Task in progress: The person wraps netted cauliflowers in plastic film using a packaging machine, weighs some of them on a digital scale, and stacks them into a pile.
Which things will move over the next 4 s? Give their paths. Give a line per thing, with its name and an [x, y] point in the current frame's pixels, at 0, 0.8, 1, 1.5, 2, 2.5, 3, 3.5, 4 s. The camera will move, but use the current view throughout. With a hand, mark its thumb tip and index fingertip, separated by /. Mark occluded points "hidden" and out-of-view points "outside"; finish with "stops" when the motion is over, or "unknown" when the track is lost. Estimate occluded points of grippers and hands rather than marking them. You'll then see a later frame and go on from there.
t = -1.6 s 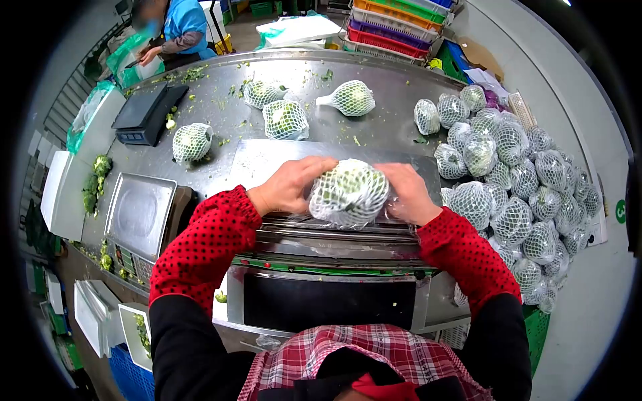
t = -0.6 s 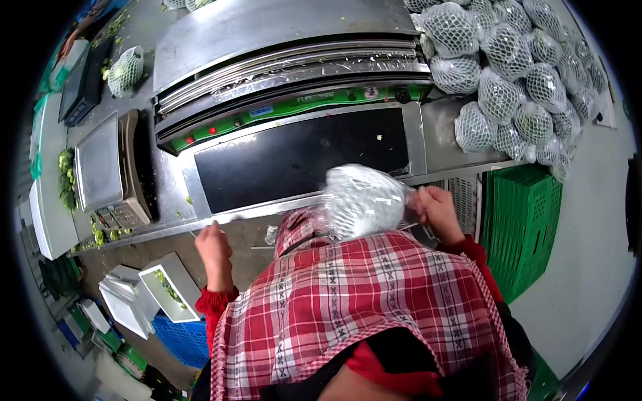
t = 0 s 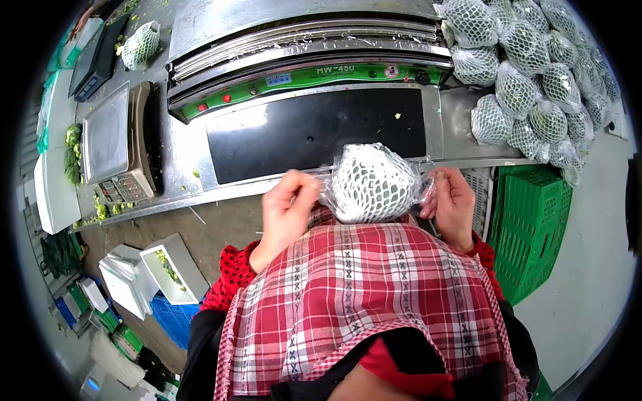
cauliflower in white foam net: [372, 183] [357, 175] [358, 174] [356, 172] [358, 180] [439, 226] [414, 214] [399, 279] [395, 240]
clear plastic film: [374, 185] [358, 179] [355, 179] [360, 175] [358, 182] [439, 212] [424, 206] [395, 268] hidden
left hand: [316, 186]/[316, 189] [276, 147]/[282, 155] [278, 141]/[277, 145] [311, 150]/[307, 161] [296, 162]/[291, 174] [428, 212]/[414, 178] [412, 180]/[432, 142] [384, 291]/[431, 223] [377, 297]/[411, 201]
right hand: [440, 173]/[429, 176] [436, 163]/[426, 168] [434, 161]/[425, 165] [430, 158]/[420, 165] [414, 183]/[416, 187] [430, 146]/[431, 143] [468, 140]/[482, 135] [347, 263]/[337, 238] [334, 181]/[314, 178]

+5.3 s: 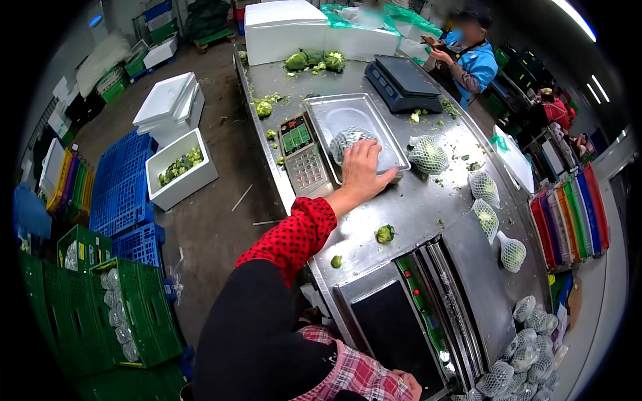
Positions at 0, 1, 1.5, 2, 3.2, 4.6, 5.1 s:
cauliflower in white foam net: [351, 144] [366, 126] outside outside hidden hidden hidden
cauliflower in white foam net: [513, 254] [513, 254] [513, 254] [513, 254] [501, 291] [495, 307] [495, 307]
left hand: [392, 170]/[379, 147] [383, 156]/[374, 133] outside [495, 344]/[512, 336] [507, 303]/[510, 273] [449, 290]/[461, 297] [452, 292]/[459, 293]
right hand: [402, 375]/[394, 374] [402, 390]/[395, 385] outside outside [506, 317]/[528, 302] [477, 374]/[479, 365] [481, 380]/[483, 371]

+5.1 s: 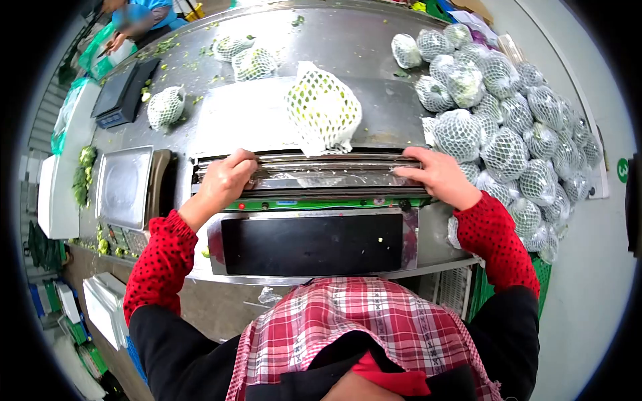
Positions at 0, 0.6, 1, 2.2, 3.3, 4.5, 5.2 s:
cauliflower in white foam net: [323, 110] [323, 110] [325, 110] [323, 288] [517, 105] [506, 101] [506, 101]
cauliflower in white foam net: [254, 64] [254, 64] [254, 64] [254, 64] [254, 64] [272, 28] [300, 114]
clear plastic film: [326, 174] [319, 72] [326, 112] [327, 291] hidden hidden [314, 178]
left hand: [249, 175]/[252, 168] [203, 70]/[207, 66] [296, 103]/[315, 86] [307, 286]/[307, 284] [292, 95]/[268, 78] [263, 18]/[262, 24] [242, 157]/[225, 151]
right hand: [421, 177]/[406, 170] [444, 68]/[435, 67] [363, 106]/[341, 80] [363, 287]/[362, 288] [535, 109]/[538, 107] [276, 34]/[288, 31] [402, 163]/[415, 164]

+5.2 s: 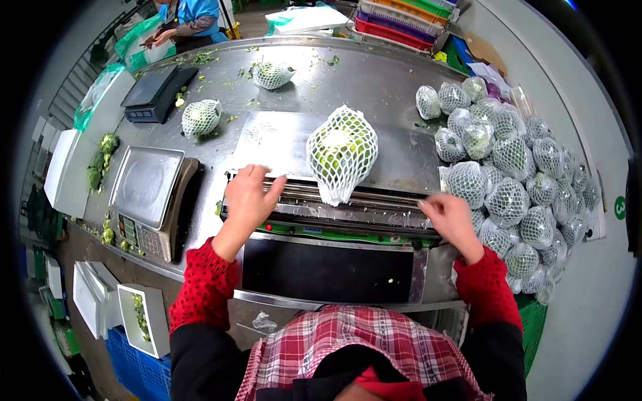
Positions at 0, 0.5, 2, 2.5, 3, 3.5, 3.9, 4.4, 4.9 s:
cauliflower in white foam net: [342, 152] [342, 152] [332, 311] [328, 347] [497, 242] [543, 193] [538, 181] stops
cauliflower in white foam net: [271, 75] [271, 75] [271, 75] [271, 75] [271, 75] [276, 72] [281, 69] [347, 147] [354, 148]
clear plastic film: [346, 210] [349, 232] [349, 310] [332, 346] hidden hidden hidden hidden [355, 206]
left hand: [284, 180]/[267, 171] [247, 224]/[248, 246] [251, 300]/[258, 318] [353, 322]/[364, 315] [453, 292]/[465, 245] [272, 62]/[255, 77] [276, 65]/[270, 68] [331, 135]/[328, 135] [296, 191]/[283, 197]
right hand: [421, 205]/[431, 207] [457, 232]/[458, 258] [423, 300]/[414, 307] [344, 325]/[339, 316] [528, 258]/[514, 231] [549, 213]/[551, 216] [541, 205]/[551, 201] [366, 164]/[374, 128] [414, 205]/[427, 215]

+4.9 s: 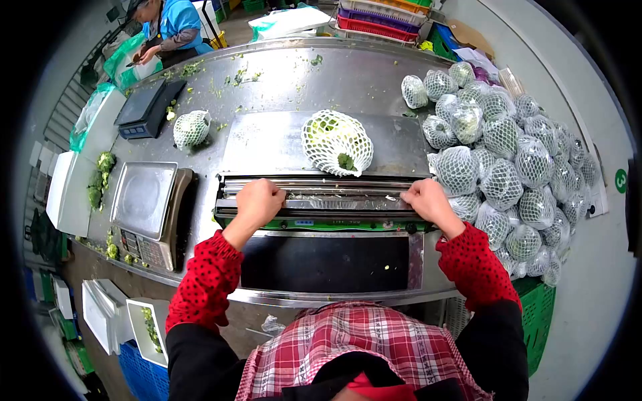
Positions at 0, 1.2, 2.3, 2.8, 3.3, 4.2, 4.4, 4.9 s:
cauliflower in white foam net: [337, 143] [340, 251] [349, 321] [440, 285] [525, 119] hidden hidden [526, 115]
cauliflower in white foam net: [192, 129] [192, 129] [192, 129] [192, 129] [192, 129] [217, 96] [307, 113] [333, 142]
clear plastic film: [343, 200] [343, 242] [353, 322] hidden hidden hidden hidden [346, 206]
left hand: [283, 191]/[273, 198] [308, 281]/[313, 256] [346, 301]/[345, 294] [421, 292]/[429, 266] [335, 171]/[320, 154] [210, 106]/[208, 108] [285, 117]/[275, 113] [276, 196]/[252, 207]
right hand: [403, 195]/[418, 204] [386, 254]/[377, 254] [356, 322]/[352, 310] [473, 295]/[463, 268] [548, 129]/[551, 120] [384, 127]/[380, 95] [334, 127]/[333, 96] [421, 195]/[435, 204]

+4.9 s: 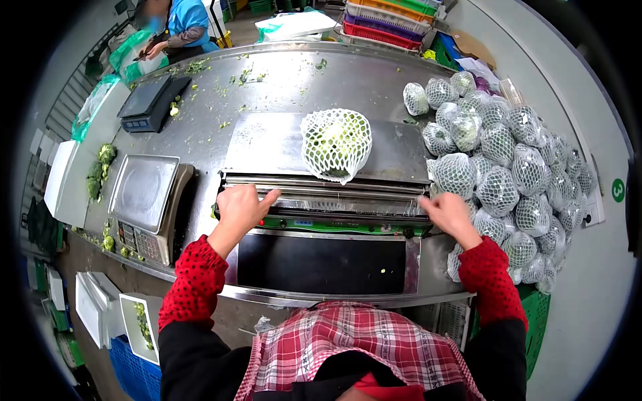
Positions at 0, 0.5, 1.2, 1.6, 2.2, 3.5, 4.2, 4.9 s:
cauliflower in white foam net: [336, 144] [336, 144] [342, 177] [335, 257] [330, 311] [559, 200] [562, 202] [566, 206]
clear plastic film: [346, 206] [340, 133] [342, 180] [338, 254] [329, 311] hidden hidden hidden
left hand: [279, 193]/[254, 203] [239, 102]/[249, 119] [308, 189]/[320, 163] [282, 261]/[296, 272] [323, 293]/[326, 292] [388, 276]/[376, 260] [336, 269]/[322, 259] [403, 189]/[388, 188]
right hand: [420, 198]/[433, 208] [458, 120]/[442, 128] [383, 190]/[381, 158] [406, 278]/[396, 271] [336, 311]/[336, 306] [557, 206]/[559, 209] [425, 261]/[414, 254] [416, 267]/[414, 259]

